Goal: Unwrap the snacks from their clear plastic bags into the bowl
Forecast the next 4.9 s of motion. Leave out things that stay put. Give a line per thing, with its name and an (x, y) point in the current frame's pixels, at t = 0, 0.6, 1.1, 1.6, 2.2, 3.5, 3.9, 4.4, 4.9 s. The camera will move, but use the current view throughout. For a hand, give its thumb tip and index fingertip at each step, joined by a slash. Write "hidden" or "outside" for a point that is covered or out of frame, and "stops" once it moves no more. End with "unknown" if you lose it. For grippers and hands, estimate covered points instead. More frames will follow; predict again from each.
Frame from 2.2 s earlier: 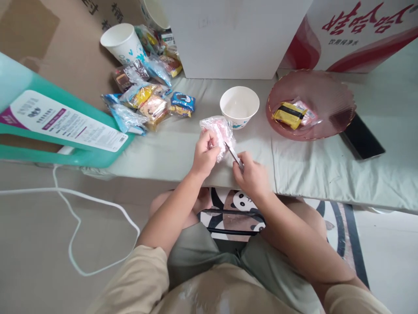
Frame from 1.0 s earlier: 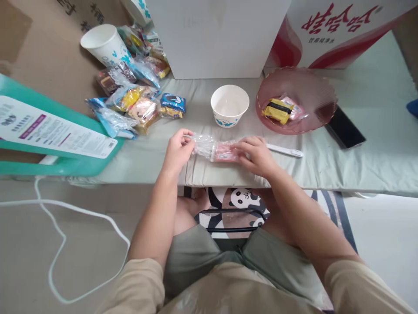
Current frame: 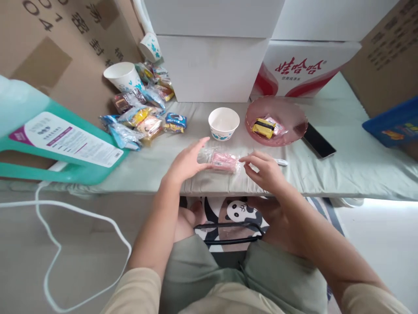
pink snack packets: (223, 162) (223, 162) (223, 157) (239, 151) (265, 126) stops
clear plastic wrapper: (219, 160) (215, 161) (213, 167) (210, 166) (218, 169) (227, 160) (229, 158) (236, 161) (239, 160)
left hand: (208, 161)/(209, 140) (204, 159)/(189, 134) (203, 149)/(197, 154) (194, 148)/(190, 150) (200, 148)/(198, 148) (202, 154)/(202, 154) (204, 161)/(203, 153) (211, 149)/(208, 150) (213, 151)/(210, 152)
right hand: (246, 166)/(238, 166) (232, 181)/(226, 167) (221, 171)/(218, 148) (238, 156)/(232, 147) (274, 116)/(276, 108) (258, 177)/(263, 176) (260, 168)/(260, 174) (269, 162)/(271, 167) (267, 178)/(269, 165)

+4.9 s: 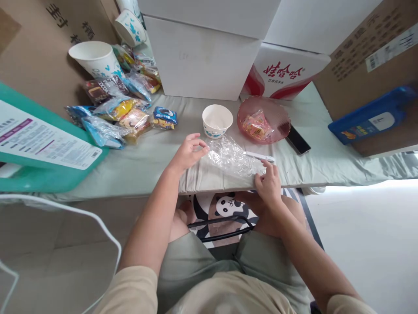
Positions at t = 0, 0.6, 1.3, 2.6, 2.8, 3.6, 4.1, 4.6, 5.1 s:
clear plastic wrapper: (234, 158) (235, 162) (219, 157) (232, 159) (228, 168) (229, 145) (227, 151) (229, 164) (235, 145)
left hand: (209, 149)/(206, 150) (212, 153)/(207, 149) (203, 142)/(207, 144) (215, 136)/(220, 137) (223, 146)/(222, 138) (212, 150)/(211, 147) (217, 153)/(216, 153) (210, 152)/(212, 158) (232, 156)/(231, 139)
right hand: (258, 174)/(259, 162) (261, 172)/(267, 155) (228, 159)/(235, 159) (248, 156)/(246, 161) (245, 163)/(241, 170) (248, 141)/(244, 141) (234, 155)/(238, 152) (248, 155)/(248, 161) (238, 155)/(243, 158)

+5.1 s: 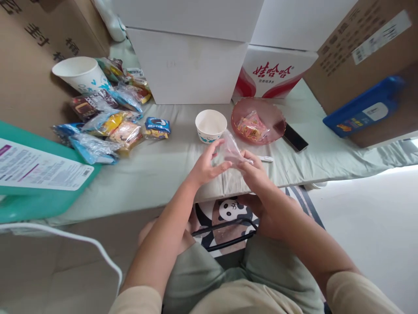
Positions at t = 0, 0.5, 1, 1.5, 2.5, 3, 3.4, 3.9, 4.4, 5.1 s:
white craft knife: (264, 158) (264, 158) (264, 158) (264, 158) (264, 158) (257, 154) (249, 157) (241, 164) (266, 157) (271, 158)
clear plastic wrapper: (231, 150) (226, 120) (207, 128) (211, 121) stops
blue and yellow snack packets: (157, 127) (157, 127) (157, 127) (150, 131) (232, 164) (222, 155) (222, 152) (222, 151) (220, 153) (226, 165)
clear plastic wrapper: (157, 129) (157, 129) (157, 129) (149, 133) (232, 162) (223, 154) (224, 152) (224, 151) (221, 152) (220, 161)
left hand: (229, 162)/(226, 144) (201, 143)/(202, 141) (172, 134)/(172, 138) (135, 141)/(135, 151) (230, 166)/(234, 159) (220, 154)/(220, 152) (222, 160)/(219, 147) (224, 161)/(219, 149) (226, 163)/(216, 149) (216, 154)/(213, 158)
right hand: (235, 160)/(240, 162) (223, 124)/(225, 123) (209, 128)/(207, 117) (152, 141)/(143, 122) (237, 166)/(235, 155) (259, 160)/(254, 154) (251, 167)/(250, 171) (243, 173)/(246, 183) (272, 162)/(269, 159) (239, 170)/(230, 166)

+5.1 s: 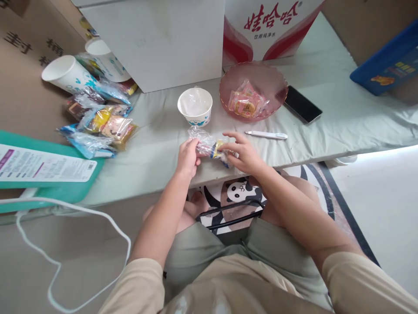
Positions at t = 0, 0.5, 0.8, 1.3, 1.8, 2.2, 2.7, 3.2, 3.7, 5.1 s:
blue and yellow snack packets: (214, 149) (218, 146) (218, 146) (218, 146) (218, 146) (218, 146) (220, 145) (224, 140) (278, 83) (261, 82)
clear plastic wrapper: (208, 146) (215, 144) (215, 145) (214, 147) (216, 159) (216, 165) (208, 162) (203, 158) (212, 166) (207, 150)
left hand: (200, 139)/(199, 143) (178, 143)/(179, 140) (201, 144)/(202, 141) (201, 147)/(203, 150) (207, 164)/(203, 168) (199, 158)/(194, 160) (196, 144)/(198, 147) (185, 144)/(180, 146) (186, 141)/(181, 145) (176, 136)/(174, 137)
right hand: (228, 153)/(218, 150) (264, 139)/(253, 138) (234, 144)/(230, 138) (229, 146)/(222, 140) (233, 171)/(227, 170) (232, 160)/(227, 141) (219, 156)/(218, 130) (227, 146)/(228, 122) (283, 73)/(283, 69) (241, 146)/(240, 147)

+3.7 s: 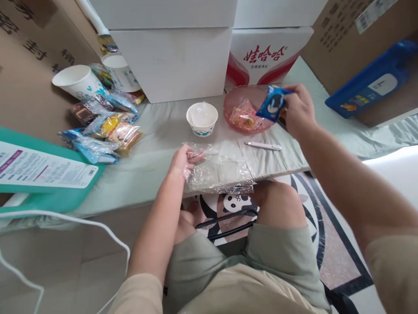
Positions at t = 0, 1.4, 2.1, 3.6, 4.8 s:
blue and yellow snack packets: (274, 103) (260, 101) stops
clear plastic wrapper: (217, 172) (214, 157) (208, 152) (216, 149) (211, 173)
left hand: (194, 148)/(189, 152) (185, 144)/(183, 145) (181, 138)/(177, 142) (183, 144)/(180, 149) (201, 153)/(197, 141)
right hand: (278, 96)/(277, 92) (245, 154)/(245, 155) (233, 166)/(232, 167) (249, 161)/(246, 162) (221, 168)/(218, 165)

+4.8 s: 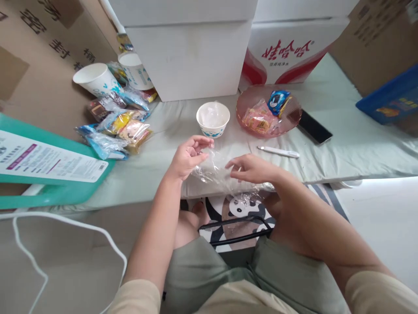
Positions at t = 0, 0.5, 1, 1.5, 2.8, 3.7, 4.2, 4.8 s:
clear plastic wrapper: (219, 177) (226, 149) (231, 150) (227, 151) (230, 153) (224, 162) (221, 158) (227, 153)
left hand: (209, 155)/(206, 141) (219, 138)/(214, 133) (220, 141)/(217, 141) (207, 138)/(211, 136) (219, 153)/(219, 148) (205, 140)/(211, 153) (212, 149)/(205, 135) (210, 153)/(212, 150)
right hand: (230, 173)/(226, 169) (228, 153)/(226, 157) (235, 151)/(229, 157) (233, 154)/(227, 155) (234, 154)/(232, 153) (242, 147)/(244, 161) (232, 156)/(233, 147) (239, 153)/(239, 151)

